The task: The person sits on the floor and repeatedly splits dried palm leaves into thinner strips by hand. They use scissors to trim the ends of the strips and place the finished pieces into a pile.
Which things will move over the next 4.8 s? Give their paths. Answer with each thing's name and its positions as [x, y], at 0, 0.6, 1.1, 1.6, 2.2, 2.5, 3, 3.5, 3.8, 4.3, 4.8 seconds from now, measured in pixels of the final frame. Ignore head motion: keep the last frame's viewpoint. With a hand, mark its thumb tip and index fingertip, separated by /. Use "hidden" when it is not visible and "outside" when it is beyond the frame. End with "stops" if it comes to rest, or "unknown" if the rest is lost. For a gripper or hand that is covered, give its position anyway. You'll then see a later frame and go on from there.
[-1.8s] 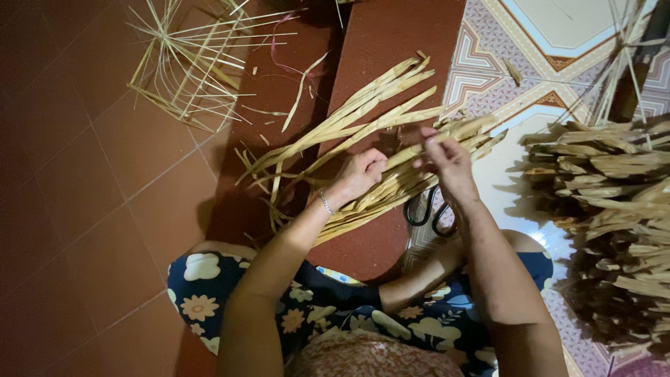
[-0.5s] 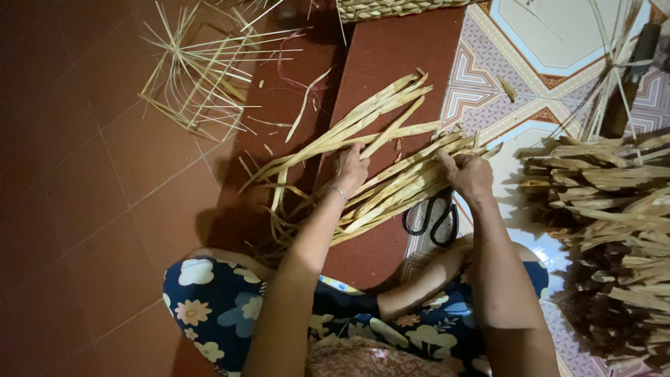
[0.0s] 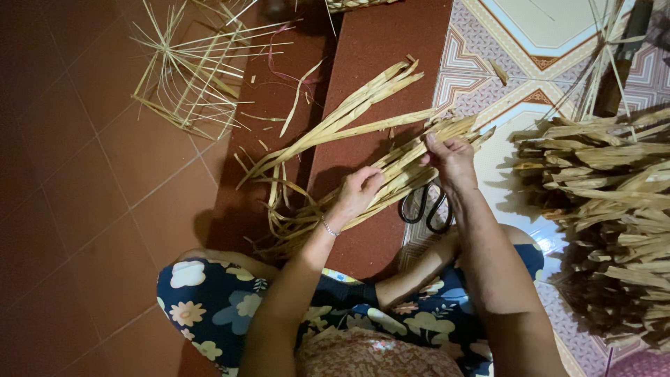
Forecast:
dried palm leaf strip: [345, 133] [345, 133] [339, 139] [360, 154] [353, 156] [356, 166] [340, 157] [341, 154] [349, 164] [365, 180] [371, 183]
left hand: [380, 179]/[380, 174] [380, 180]/[377, 183] [346, 146]/[344, 137] [368, 149]/[372, 151] [350, 149]/[352, 144] [356, 161]/[360, 151] [337, 146]/[338, 153] [355, 153]/[353, 146] [348, 163]/[358, 150] [372, 180]/[374, 187] [386, 190]/[390, 164]
right hand: [429, 136]/[427, 142] [430, 148]/[433, 145] [430, 151]/[469, 126] [447, 137]/[464, 117] [417, 162]/[412, 145] [416, 167]/[411, 159] [390, 174]/[390, 181] [385, 184]/[378, 177] [400, 178]/[395, 190] [399, 174]/[398, 182] [399, 177]/[394, 167]

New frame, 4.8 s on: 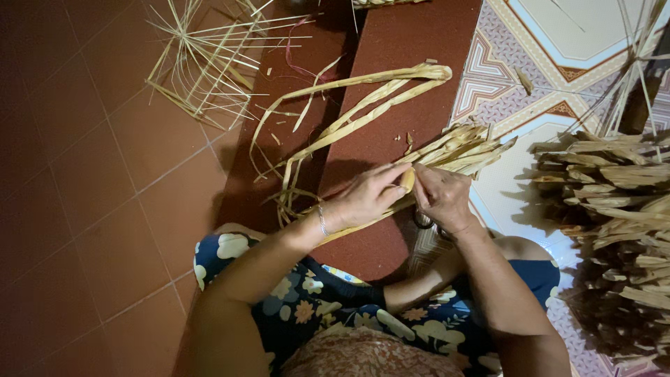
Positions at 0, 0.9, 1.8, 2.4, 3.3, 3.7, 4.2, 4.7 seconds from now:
dried palm leaf strip: [406, 179] [403, 172] [368, 149] [379, 157] [388, 161] [403, 177] [406, 181] [406, 183]
left hand: [404, 189]/[410, 163] [399, 172]/[400, 167] [368, 150]/[375, 143] [379, 165]/[379, 160] [387, 171]/[385, 161] [393, 186]/[392, 184] [403, 188]/[407, 173] [402, 183]/[401, 179]

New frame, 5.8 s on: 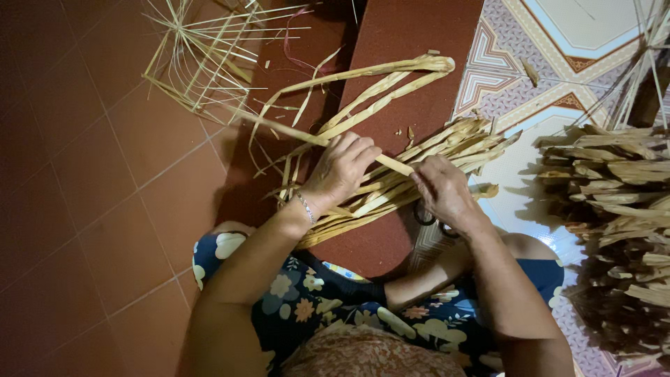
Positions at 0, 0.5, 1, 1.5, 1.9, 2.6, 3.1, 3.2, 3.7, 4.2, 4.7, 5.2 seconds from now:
dried palm leaf strip: [382, 159] [390, 160] [403, 173] [407, 180] [406, 182] [363, 157] [368, 189] [370, 180] [374, 174] hidden hidden hidden
wide dried palm leaf strip: [345, 125] [345, 125] [345, 125] [345, 125] [345, 125] [345, 125] [345, 125] [345, 125] [340, 111] [384, 114] [334, 130] [263, 113]
left hand: [365, 155]/[377, 147] [390, 172]/[389, 167] [396, 180]/[393, 179] [406, 187]/[410, 168] [405, 181]/[407, 173] [349, 163]/[352, 153] [356, 194]/[356, 196] [355, 183]/[349, 191] [350, 126]/[349, 118] [370, 144]/[376, 144] [363, 153]/[371, 141] [343, 138]/[348, 115]
right hand: [413, 177]/[418, 175] [416, 167]/[415, 158] [416, 171]/[417, 167] [415, 177]/[416, 169] [413, 180]/[413, 173] [474, 154]/[467, 136] [467, 151]/[460, 133] [469, 153]/[462, 129] [471, 133]/[468, 118] [438, 154]/[438, 111] [407, 151]/[405, 128] [416, 149]/[408, 132]

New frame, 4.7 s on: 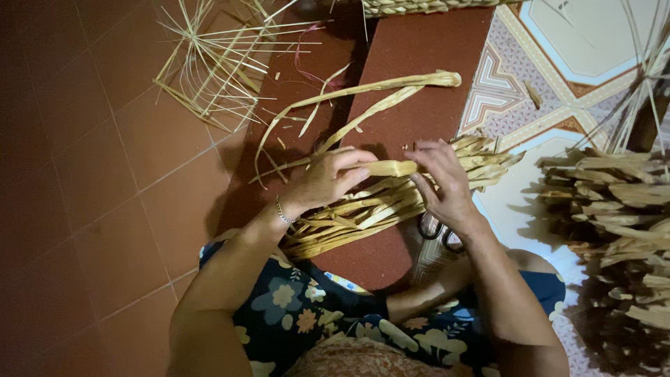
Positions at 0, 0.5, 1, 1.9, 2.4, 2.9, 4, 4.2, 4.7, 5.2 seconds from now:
wide dried palm leaf strip: [372, 168] [342, 151] [355, 155] [349, 150] [366, 158] [366, 148] [369, 154] [383, 163] [400, 173] [398, 175]
left hand: [369, 174]/[377, 162] [351, 159]/[357, 137] [359, 157]/[362, 165] [360, 164]/[359, 150] [366, 166]/[369, 165] [369, 157]/[367, 146] [376, 167]/[378, 151] [383, 169]/[382, 165] [403, 193]/[408, 162] [400, 183]/[403, 171]
right hand: [412, 175]/[411, 152] [420, 173]/[413, 156] [415, 164]/[415, 160] [411, 171]/[410, 154] [421, 167]/[419, 168] [411, 174]/[409, 173] [413, 170]/[413, 166] [414, 168]/[414, 165] [415, 172]/[414, 165] [413, 178]/[411, 170]

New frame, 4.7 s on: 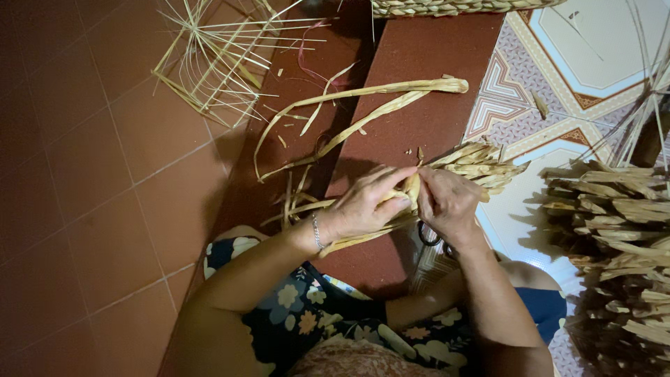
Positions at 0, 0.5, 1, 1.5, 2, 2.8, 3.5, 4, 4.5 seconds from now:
wide dried palm leaf strip: [409, 187] [407, 188] [364, 149] [375, 167] [392, 178] [404, 184] [397, 193] [416, 196] [398, 181]
left hand: [408, 199]/[414, 168] [405, 189]/[408, 177] [359, 150]/[370, 143] [377, 171]/[378, 151] [393, 187]/[392, 182] [398, 186]/[396, 180] [400, 214]/[402, 199] [389, 205]/[391, 217] [370, 184]/[370, 187]
right hand: [420, 177]/[420, 171] [418, 184]/[417, 176] [434, 186]/[442, 150] [428, 178]/[427, 167] [440, 171]/[451, 145] [427, 179]/[435, 173] [521, 143]/[512, 153] [589, 141]/[573, 154] [583, 157]/[618, 136]

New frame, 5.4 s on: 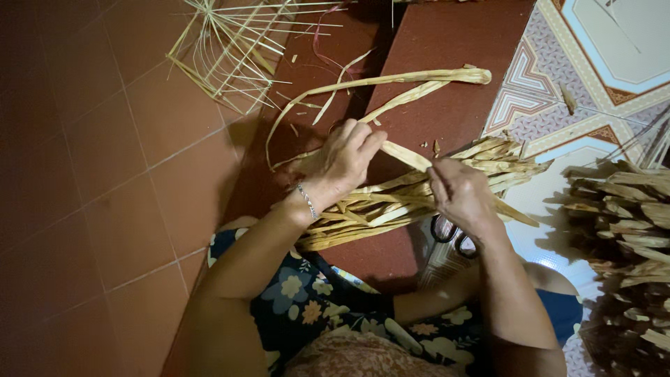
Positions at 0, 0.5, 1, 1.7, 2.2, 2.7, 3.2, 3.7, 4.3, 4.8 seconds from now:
wide dried palm leaf strip: [393, 150] [391, 157] [401, 170] [402, 170] [400, 165] [409, 175] [406, 179] [390, 173] [380, 182] [387, 180]
left hand: [374, 145]/[382, 137] [376, 154]/[379, 150] [388, 169]/[388, 179] [390, 171]/[391, 177] [387, 161]/[386, 157] [403, 187]/[411, 164] [405, 178]/[403, 176] [365, 178]/[357, 178] [354, 181]/[340, 184] [384, 122]/[380, 110]
right hand: [431, 170]/[431, 172] [420, 175]/[419, 162] [426, 166]/[425, 169] [420, 167]/[422, 164] [416, 171]/[417, 170] [421, 175]/[422, 170] [416, 181]/[417, 175] [418, 183]/[406, 166] [386, 207]/[385, 194] [411, 181]/[411, 171]

